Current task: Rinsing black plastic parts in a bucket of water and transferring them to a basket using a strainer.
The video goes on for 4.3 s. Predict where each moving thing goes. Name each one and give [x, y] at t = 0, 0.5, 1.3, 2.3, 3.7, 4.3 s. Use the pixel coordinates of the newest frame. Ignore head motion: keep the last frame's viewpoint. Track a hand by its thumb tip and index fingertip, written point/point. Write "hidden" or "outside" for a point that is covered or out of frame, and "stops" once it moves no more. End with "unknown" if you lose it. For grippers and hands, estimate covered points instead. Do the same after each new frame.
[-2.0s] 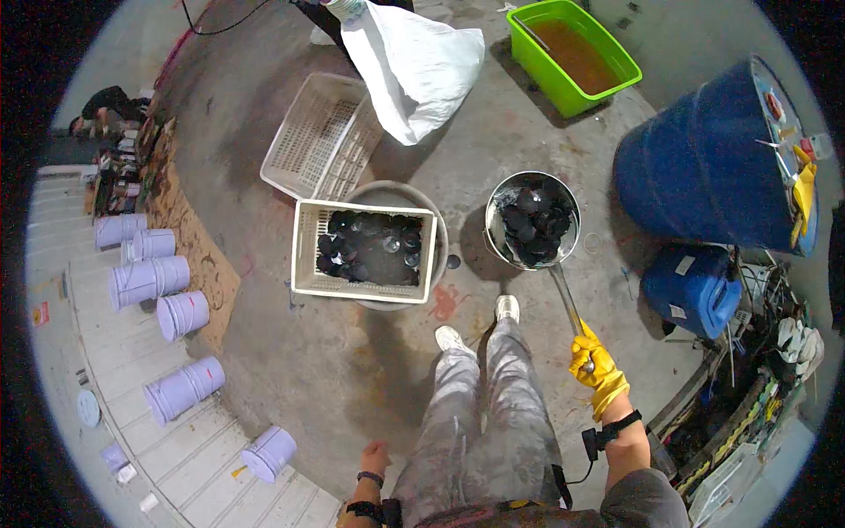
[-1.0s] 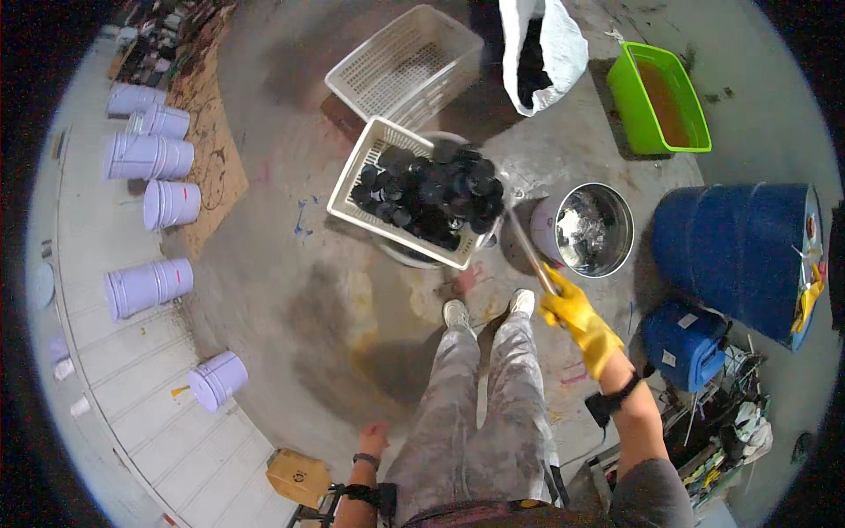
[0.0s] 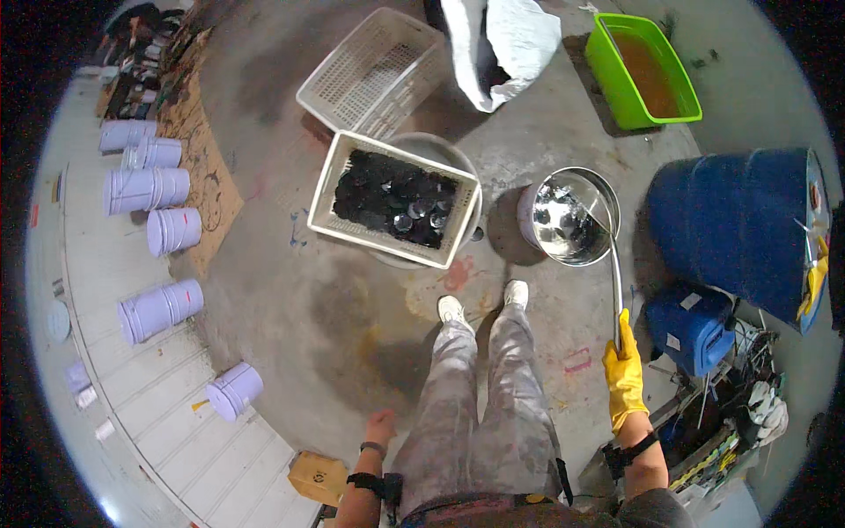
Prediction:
long-handled metal strainer: [609, 231] [587, 210] [583, 217] [573, 219] [593, 243] [587, 258]
small clump of black plastic discs: hidden hidden hidden hidden [591, 206] [580, 221]
left hand: [391, 415]/[394, 414] [413, 417]/[416, 417] [419, 412]/[421, 413] [412, 411]/[413, 412] [394, 408]/[395, 405] [373, 411]/[376, 413]
right hand: [616, 342]/[631, 313] [600, 257]/[602, 253] [609, 231]/[611, 241] [580, 237]/[575, 237] [615, 329]/[612, 316] [598, 352]/[600, 333]

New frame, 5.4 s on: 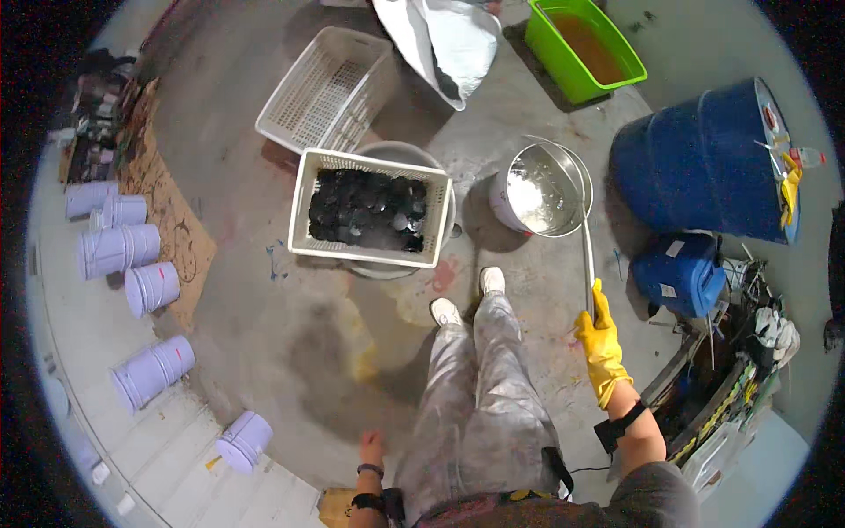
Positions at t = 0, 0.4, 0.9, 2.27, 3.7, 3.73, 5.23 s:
long-handled metal strainer: [581, 209] [557, 193] [536, 191] [604, 243] [673, 292] [673, 293] [656, 286]
pair of black plastic discs: hidden hidden hidden [596, 193] [661, 232] [661, 235] [644, 233]
left hand: [378, 433]/[378, 433] [377, 430]/[376, 430] [414, 428]/[413, 426] [331, 395]/[332, 390] [337, 419]/[337, 416] [337, 420]/[337, 417] [344, 418]/[344, 415]
right hand: [578, 315]/[589, 285] [544, 242]/[545, 237] [523, 201]/[520, 201] [597, 315]/[599, 301] [663, 362]/[658, 367] [662, 363]/[658, 369] [656, 353]/[649, 361]

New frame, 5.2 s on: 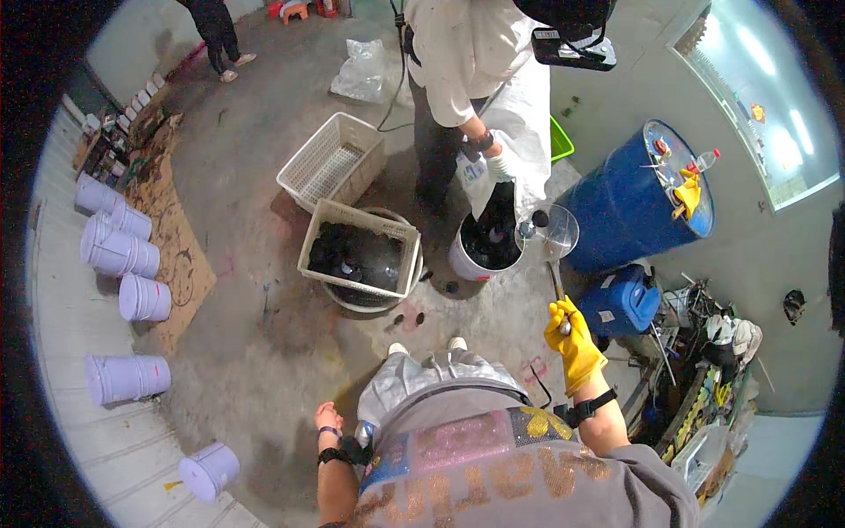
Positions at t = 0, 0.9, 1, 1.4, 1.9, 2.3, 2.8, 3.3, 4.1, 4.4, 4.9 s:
long-handled metal strainer: [551, 255] [534, 255] [524, 250] [414, 231] [393, 225] [407, 208] [501, 213] [502, 222] [498, 233] [497, 230] [498, 225]
pair of black plastic discs: [533, 223] [516, 223] [501, 219] [393, 225] hidden hidden hidden hidden hidden hidden hidden
left hand: [329, 404]/[329, 402] [326, 406]/[327, 405] [323, 405]/[323, 403] [316, 426]/[316, 425] [323, 435]/[323, 436] [358, 426]/[359, 425] [386, 417]/[387, 418] [399, 418]/[398, 419] [403, 415]/[403, 415] [400, 413]/[400, 414] [359, 350]/[359, 355]
right hand: [567, 302]/[563, 308] [555, 306]/[549, 309] [545, 302]/[542, 300] [441, 289]/[443, 266] [429, 285]/[424, 262] [449, 270]/[442, 250] [546, 275]/[540, 255] [525, 250]/[524, 246] [533, 265]/[527, 258] [537, 266]/[529, 254] [544, 263]/[535, 248]

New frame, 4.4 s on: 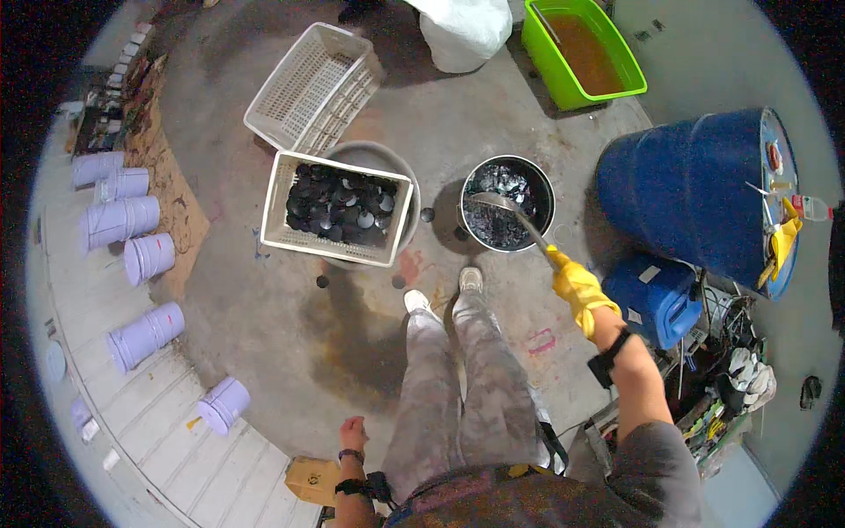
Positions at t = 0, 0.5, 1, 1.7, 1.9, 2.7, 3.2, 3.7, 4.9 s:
long-handled metal strainer: [512, 207] [516, 196] [553, 221] [557, 234] [553, 230] [562, 240] [565, 237] [547, 226] [533, 201]
black plastic disc: [426, 214] [426, 214] [426, 214] [426, 214] [426, 214] [447, 218] hidden hidden hidden
left hand: [361, 418]/[362, 418] [331, 335]/[332, 337] [329, 285]/[321, 282] [405, 280]/[410, 279] [410, 291]/[409, 279] [450, 226]/[443, 217] [467, 242]/[469, 229] [467, 256]/[460, 253] [336, 441]/[335, 437]
right hand: [558, 276]/[551, 253] [567, 275]/[561, 249] [553, 314]/[564, 291] [549, 316]/[565, 302] [546, 316]/[561, 297] [547, 326]/[560, 311] [547, 329]/[561, 315] [536, 320]/[553, 305] [550, 294]/[553, 268]

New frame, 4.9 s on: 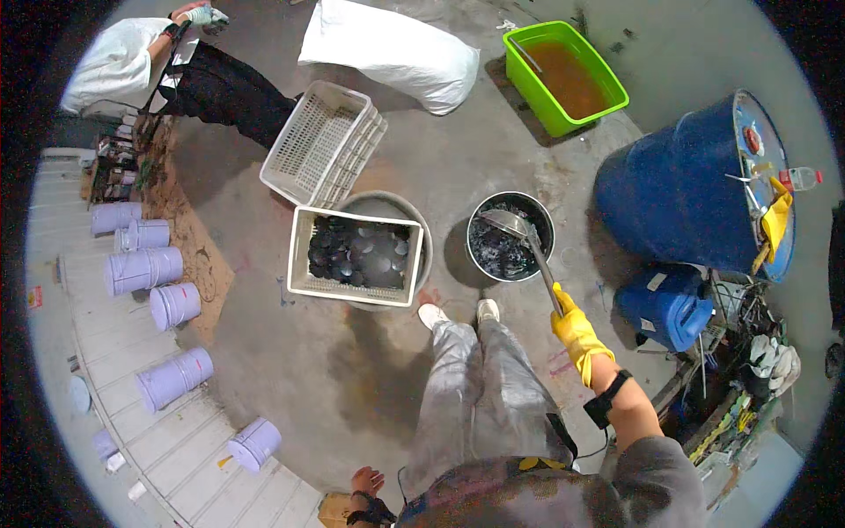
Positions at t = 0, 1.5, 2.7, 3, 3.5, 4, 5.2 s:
long-handled metal strainer: [529, 232] [538, 225] [531, 221] [504, 229] [535, 251] [515, 249] [521, 225]
left hand: [367, 468]/[367, 466] [389, 484]/[391, 480] [390, 476]/[388, 473] [383, 468]/[381, 465] [379, 458]/[378, 456] [384, 466]/[385, 464] [386, 471]/[384, 466]
right hand: [554, 315]/[555, 291] [553, 264]/[554, 257] [548, 280]/[547, 263] [526, 282]/[522, 264] [581, 330]/[571, 308] [541, 294]/[541, 284] [544, 268]/[545, 259]

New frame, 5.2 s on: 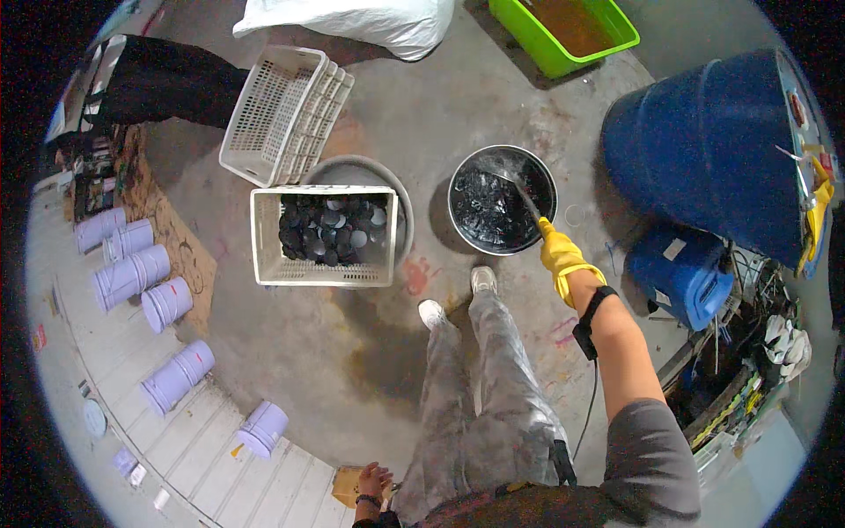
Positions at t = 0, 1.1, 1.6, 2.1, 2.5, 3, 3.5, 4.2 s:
long-handled metal strainer: [518, 185] [522, 232] [524, 237] [523, 250] [523, 252] [527, 253] [531, 254] [534, 262]
heap of black plastic discs: hidden hidden hidden [512, 218] [514, 214] [520, 215] [526, 213] [529, 222]
left hand: [379, 469]/[376, 463] [376, 465]/[376, 459] [357, 458]/[356, 452] [332, 451]/[331, 445] [341, 451]/[340, 445] [349, 452]/[348, 445] [354, 452]/[353, 447] [358, 449]/[358, 443]
right hand: [547, 238]/[548, 226] [530, 276]/[530, 270] [526, 289]/[528, 276] [517, 306]/[519, 294] [519, 315]/[525, 298] [530, 325]/[534, 305] [536, 330]/[540, 309] [541, 342]/[546, 320]

